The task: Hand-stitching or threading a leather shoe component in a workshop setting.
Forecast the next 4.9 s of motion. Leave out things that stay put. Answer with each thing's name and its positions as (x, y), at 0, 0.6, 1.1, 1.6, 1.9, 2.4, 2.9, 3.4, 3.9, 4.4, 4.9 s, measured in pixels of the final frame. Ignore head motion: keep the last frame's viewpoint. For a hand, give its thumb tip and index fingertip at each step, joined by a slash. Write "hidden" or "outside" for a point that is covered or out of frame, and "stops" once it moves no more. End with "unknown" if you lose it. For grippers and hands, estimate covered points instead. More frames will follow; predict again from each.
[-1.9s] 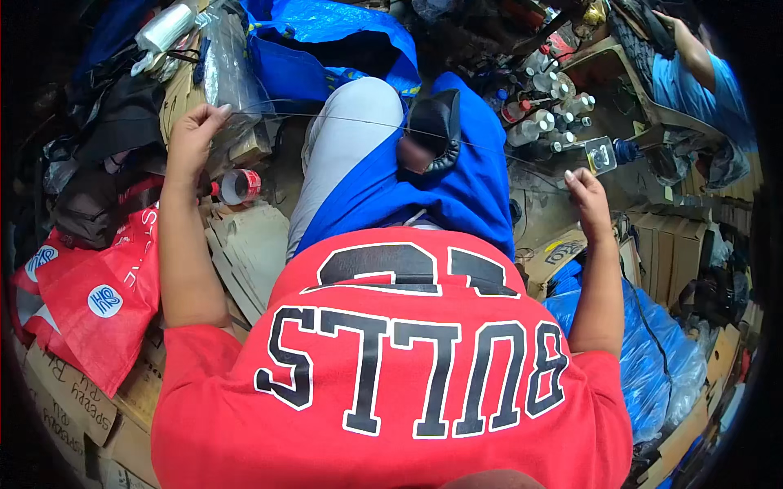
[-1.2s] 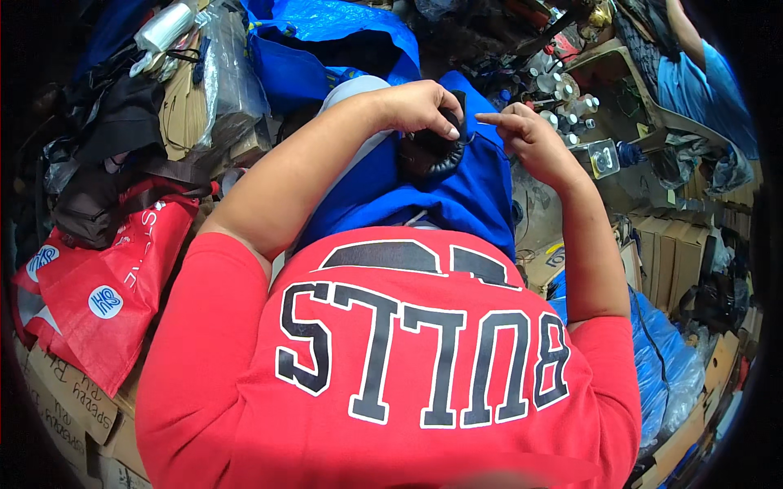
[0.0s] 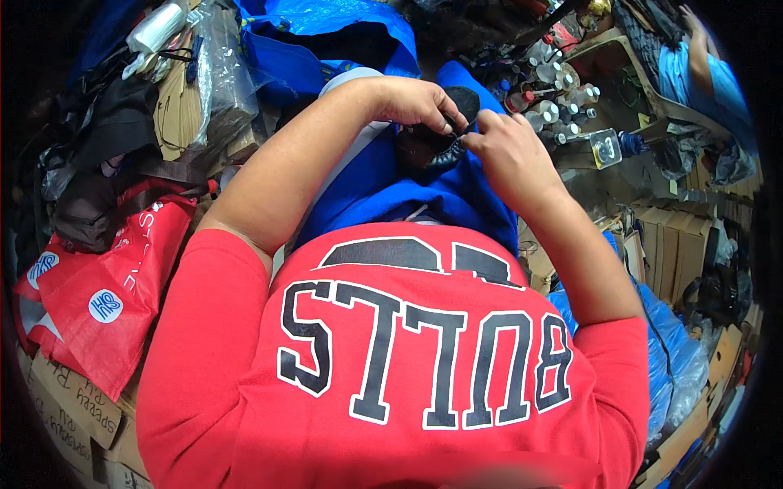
black leather shoe upper: (434, 137) (432, 128) (432, 128) (443, 125) (449, 131) (442, 142) (441, 135) (441, 129) stops
black stitching thread: hidden (408, 129) (401, 122) (329, 131) (329, 131) (329, 131) (336, 109) (350, 128) (358, 131) (407, 203) (369, 131)
metal sewing needle: (459, 136) (468, 137) (474, 138) hidden hidden hidden hidden hidden hidden hidden hidden
left hand: (451, 138)/(465, 131) (375, 141)/(368, 134) (368, 54)/(356, 89) (437, 174)/(435, 145) (427, 172)/(435, 151) (469, 129)/(474, 104) (491, 145)/(503, 153) (207, 437)/(438, 462) (241, 456)/outside (260, 95)/(299, 115) (283, 136)/(276, 131)
right hand: (482, 148)/(471, 144) (474, 152)/(479, 137) (539, 112)/(535, 143) (472, 112)/(463, 75) (472, 123)/(493, 125) (460, 149)/(471, 164) (527, 157)/(525, 175) (500, 141)/(499, 161) stops

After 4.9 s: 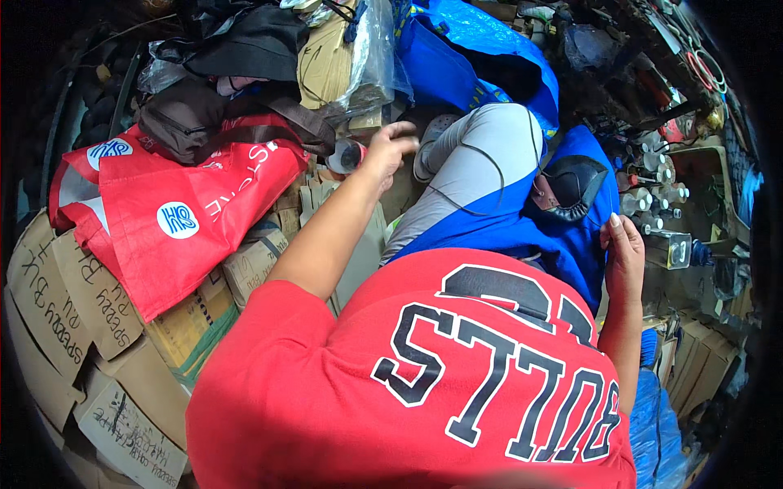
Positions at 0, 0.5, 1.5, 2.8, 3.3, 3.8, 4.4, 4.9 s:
black stitching thread: (489, 159) (452, 155) hidden hidden hidden (480, 137) (479, 142) (526, 118)
metal sewing needle: hidden hidden (586, 214) (583, 204) (583, 196) (572, 188) (573, 197) (574, 195)
left hand: (418, 133)/(408, 125) (406, 153)/(400, 154) (578, 186)/(590, 187) (576, 194)/(593, 193) (576, 188)/(593, 187) (543, 183)/(552, 181) (550, 180)/(562, 181) (559, 187)/(571, 190)
right hand: (615, 215)/(605, 231) (613, 218)/(608, 203) (591, 221)/(594, 213) (592, 220)/(586, 207) (587, 212)/(587, 200) (582, 230)/(583, 208) (599, 220)/(587, 204) (590, 212)/(581, 200)

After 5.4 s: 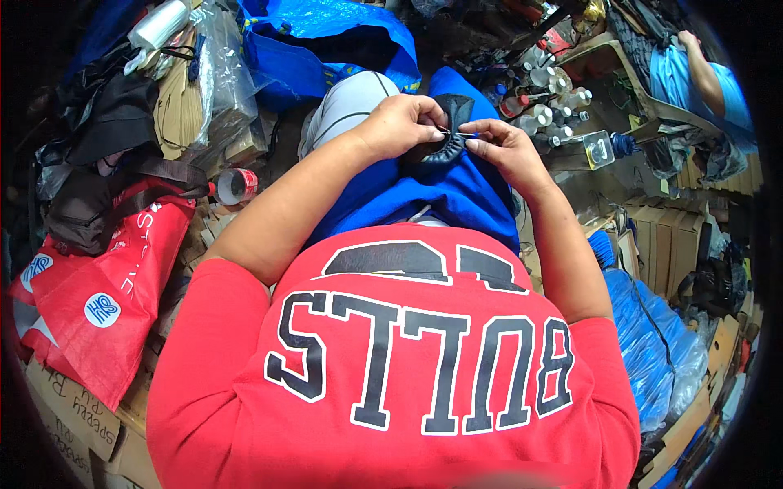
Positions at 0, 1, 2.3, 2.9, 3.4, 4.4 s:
black stitching thread: (349, 116) (385, 85) (350, 97) (365, 111) (350, 90) hidden
metal sewing needle: (465, 136) (484, 140) hidden hidden (478, 128) (464, 139)
right hand: (467, 144)/(460, 131) (518, 127)/(520, 123) (635, 247)/(638, 243) (532, 152)/(541, 170) (497, 135)/(493, 126) (476, 147)/(476, 140)

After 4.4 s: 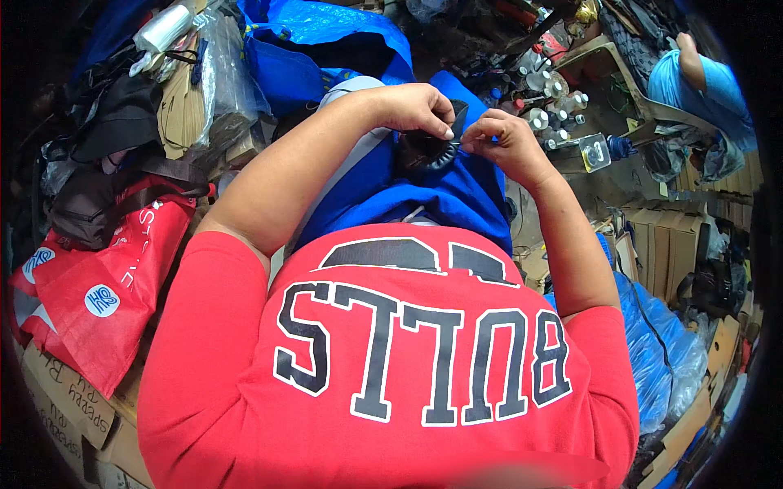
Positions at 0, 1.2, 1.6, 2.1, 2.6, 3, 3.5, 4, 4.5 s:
black stitching thread: hidden hidden (424, 138) (391, 126) (370, 134) (478, 151) hidden hidden hidden
left hand: (451, 140)/(447, 135) (436, 143)/(457, 138) (407, 137)/(410, 113) (373, 48)/(372, 82) (379, 97)/(389, 71) (460, 130)/(452, 115) (452, 131)/(462, 123) (455, 130)/(465, 124) (449, 134)/(462, 126)
right hand: (468, 149)/(468, 142) (470, 148)/(463, 145) (466, 155)/(467, 145) (529, 115)/(521, 140) (511, 147)/(512, 139) (493, 161)/(508, 172) (483, 151)/(474, 142) (480, 147)/(470, 136) (479, 149)/(466, 138)

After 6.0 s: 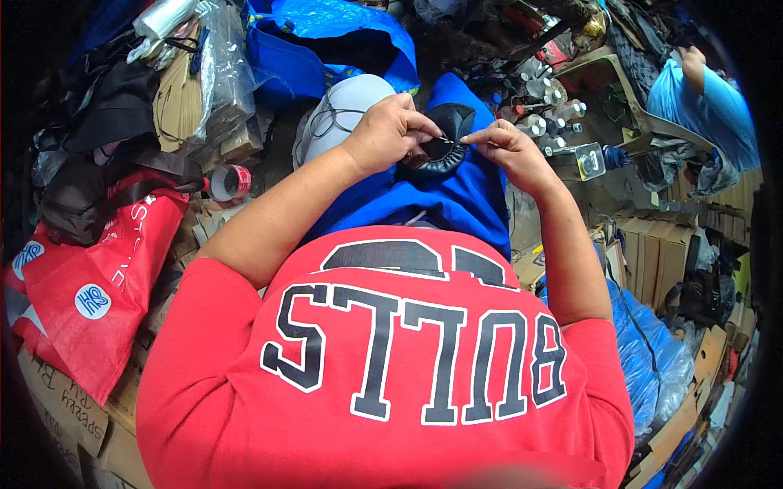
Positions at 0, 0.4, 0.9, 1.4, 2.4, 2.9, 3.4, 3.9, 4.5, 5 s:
black leather shoe upper: (440, 141) (442, 141) (440, 139) (436, 137) (422, 138) (424, 134) (425, 131) (425, 131) (428, 136) (415, 132)
black stitching thread: (336, 115) (339, 114) (340, 111) (342, 107) (346, 105) (380, 109) (342, 93) (416, 135) (476, 139) (459, 135)
metal sewing needle: (453, 143) (456, 140) (461, 136) (460, 139) (455, 138) hidden hidden hidden (475, 119) (478, 120)
left hand: (426, 140)/(436, 134) (435, 143)/(443, 136) (435, 142)/(439, 132) (424, 139)/(424, 138) (401, 140)/(404, 137) (458, 160)/(452, 174) unknown
right hand: (478, 149)/(465, 142) (477, 153)/(463, 141) (467, 152)/(459, 136) (474, 143)/(478, 142) (483, 145)/(482, 143) (496, 103)/(477, 107) (633, 240)/(634, 232) (493, 146)/(499, 161) (496, 129)/(491, 119) (481, 128)/(482, 129)

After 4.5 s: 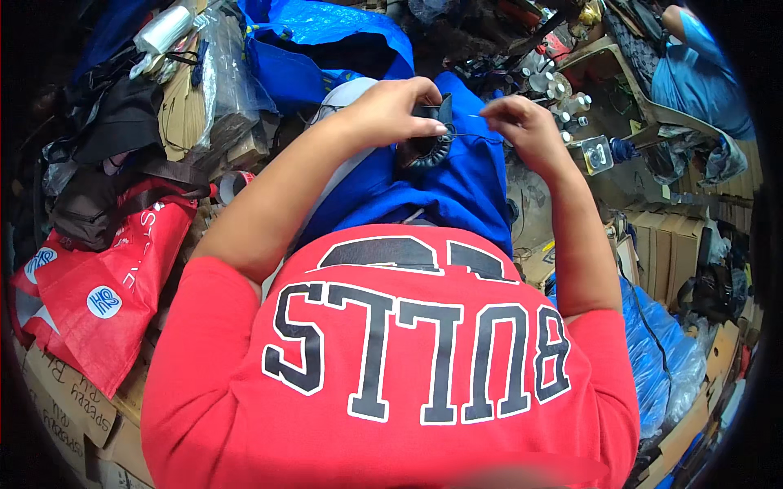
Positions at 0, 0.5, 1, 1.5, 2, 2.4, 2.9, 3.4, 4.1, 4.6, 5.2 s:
black leather shoe upper: (428, 136) (412, 131) (425, 132) (429, 138) (431, 141) (432, 141) (433, 143) (430, 133) (430, 133) (442, 138) (430, 134)
black stitching thread: (475, 136) (458, 133) (469, 131) hidden hidden hidden hidden (473, 138) (396, 125) (340, 124) (340, 124)
metal sewing needle: (473, 116) (476, 117) (479, 118) (458, 135) (458, 139) (457, 141) hidden hidden hidden hidden hidden
left hand: (434, 131)/(435, 99) (376, 126)/(362, 134) (409, 119)/(408, 94) (446, 134)/(447, 126) (449, 134)/(455, 130) (453, 134)/(455, 131) (445, 141)/(457, 135) (417, 129)/(419, 97) (366, 59)/(364, 91) (429, 173)/(435, 149) (446, 119)/(451, 105)
right hand: (495, 125)/(489, 115) (479, 125)/(480, 126) (495, 120)/(495, 115) (469, 140)/(466, 135) (467, 143)/(466, 136) (466, 148)/(466, 140) (473, 150)/(464, 151) (469, 133)/(470, 139) (530, 124)/(521, 143) (448, 123)/(460, 113) (456, 126)/(472, 139)

